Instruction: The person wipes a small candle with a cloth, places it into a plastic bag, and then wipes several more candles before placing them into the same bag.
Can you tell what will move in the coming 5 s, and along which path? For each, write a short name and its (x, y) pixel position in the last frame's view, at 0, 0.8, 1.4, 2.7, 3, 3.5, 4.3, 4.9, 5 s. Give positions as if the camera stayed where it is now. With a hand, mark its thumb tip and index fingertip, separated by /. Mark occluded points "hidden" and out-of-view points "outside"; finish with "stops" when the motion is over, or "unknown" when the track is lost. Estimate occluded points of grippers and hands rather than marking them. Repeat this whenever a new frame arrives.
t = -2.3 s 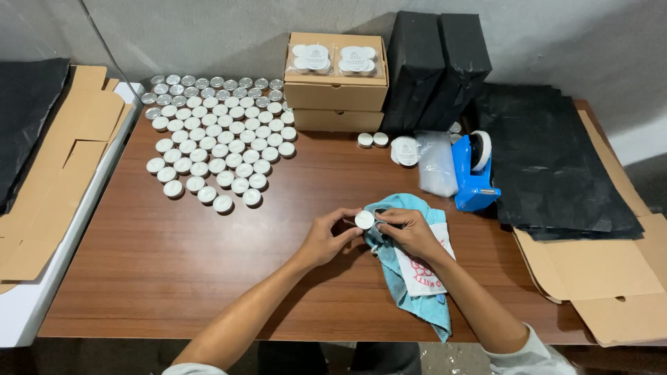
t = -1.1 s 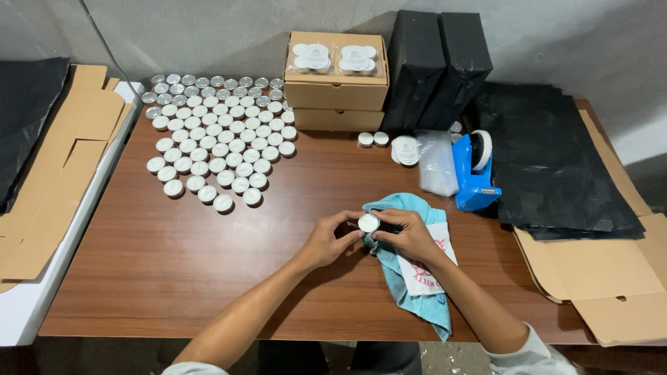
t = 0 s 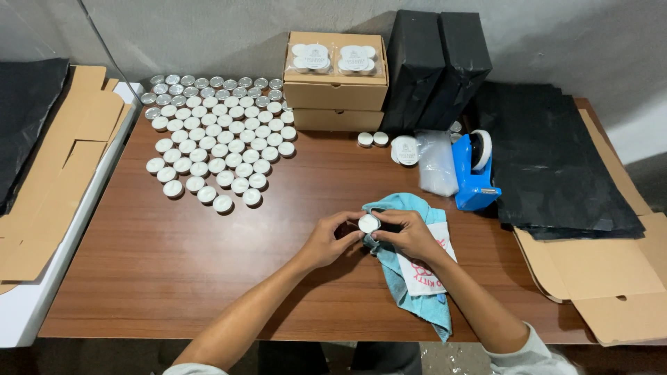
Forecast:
white tealight candle: (369, 224) (368, 224) (369, 223) (370, 223) (365, 219) (365, 218) (363, 220) (352, 211) (351, 212)
left hand: (362, 233)/(365, 214) (362, 232)/(366, 214) (360, 232)/(366, 212) (363, 231)/(367, 211) (360, 228)/(363, 209) (360, 228)/(364, 208) (361, 229)/(360, 211) (348, 226)/(341, 212) (348, 227)/(339, 229)
right hand: (371, 234)/(368, 211) (371, 234)/(368, 213) (372, 235)/(368, 211) (370, 235)/(368, 208) (376, 225)/(370, 210) (377, 224)/(371, 211) (372, 220)/(366, 209) (376, 217)/(373, 210) (376, 217)/(372, 211)

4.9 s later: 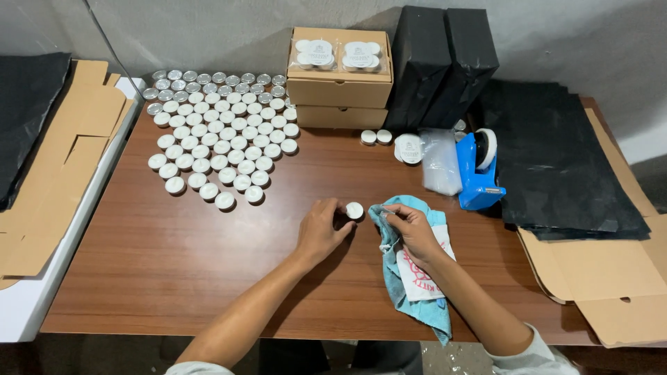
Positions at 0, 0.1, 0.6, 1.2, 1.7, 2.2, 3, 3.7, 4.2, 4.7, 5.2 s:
white tealight candle: (354, 210) (354, 211) (378, 151) stops
white tealight candle: (260, 179) (260, 179) (260, 179) (294, 186) (321, 191) (359, 211) (368, 222) stops
left hand: (350, 225)/(343, 211) (350, 227)/(341, 228) (354, 222)/(346, 199) (294, 184)/(274, 189) (331, 205)/(310, 186) (362, 225)/(358, 203) (366, 234)/(365, 212) stops
right hand: (379, 217)/(376, 209) (379, 217)/(375, 210) (379, 216)/(375, 210) (380, 218)/(374, 210) (381, 218)/(376, 210) (372, 228)/(370, 206) (372, 236)/(369, 207) (376, 230)/(371, 216) (372, 236)/(369, 214) (379, 229)/(374, 218) (374, 234)/(369, 208)

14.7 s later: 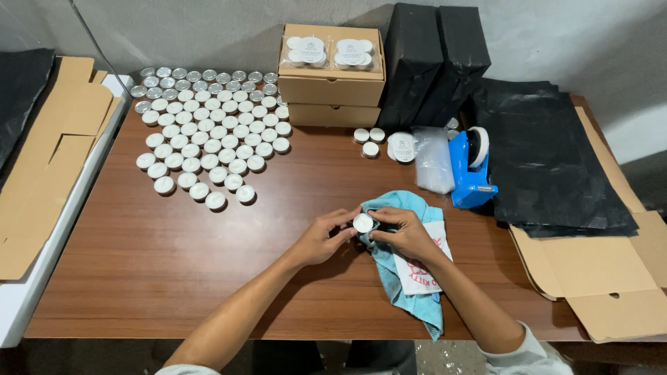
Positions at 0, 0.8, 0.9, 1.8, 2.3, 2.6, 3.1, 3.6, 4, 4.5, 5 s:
white tealight candle: (363, 223) (361, 220) (364, 223) (359, 222) (362, 219) (360, 219) (359, 219) (346, 210) (368, 175) (384, 158) (384, 158)
turquoise cloth with white printed patch: (407, 264) (407, 263) (407, 263) (406, 263) (407, 268) (407, 268) (406, 266) (405, 266) (405, 266) (405, 267) (426, 266)
left hand: (355, 230)/(363, 207) (358, 234)/(361, 213) (359, 237)/(363, 216) (360, 234)/(355, 217) (360, 230)/(357, 211) (357, 229)/(356, 210) (357, 230)/(356, 211) (344, 225)/(336, 212) (347, 225)/(341, 204) (345, 222)/(340, 208) (344, 222)/(338, 210)
right hand: (368, 234)/(365, 210) (373, 226)/(368, 213) (366, 238)/(363, 209) (372, 227)/(366, 217) (373, 220)/(363, 206) (368, 223)/(362, 206) (372, 217)/(369, 210) (374, 218)/(371, 212) (372, 219)/(370, 213) (379, 221)/(375, 215) (468, 245)/(475, 224)

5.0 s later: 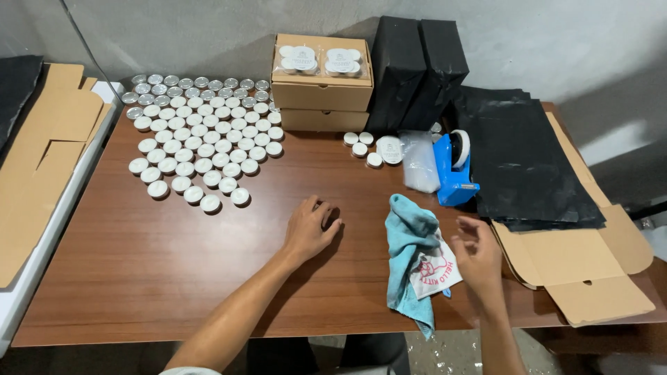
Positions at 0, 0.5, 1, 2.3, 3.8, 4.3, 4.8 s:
turquoise cloth with white printed patch: (417, 260) (438, 261) (440, 268) stops
right hand: (455, 240)/(460, 219) (404, 264)/(410, 231) (415, 201)/(417, 197) (431, 186)/(428, 176) (432, 188)/(426, 181) (433, 187)/(430, 188) (435, 189)/(427, 177)

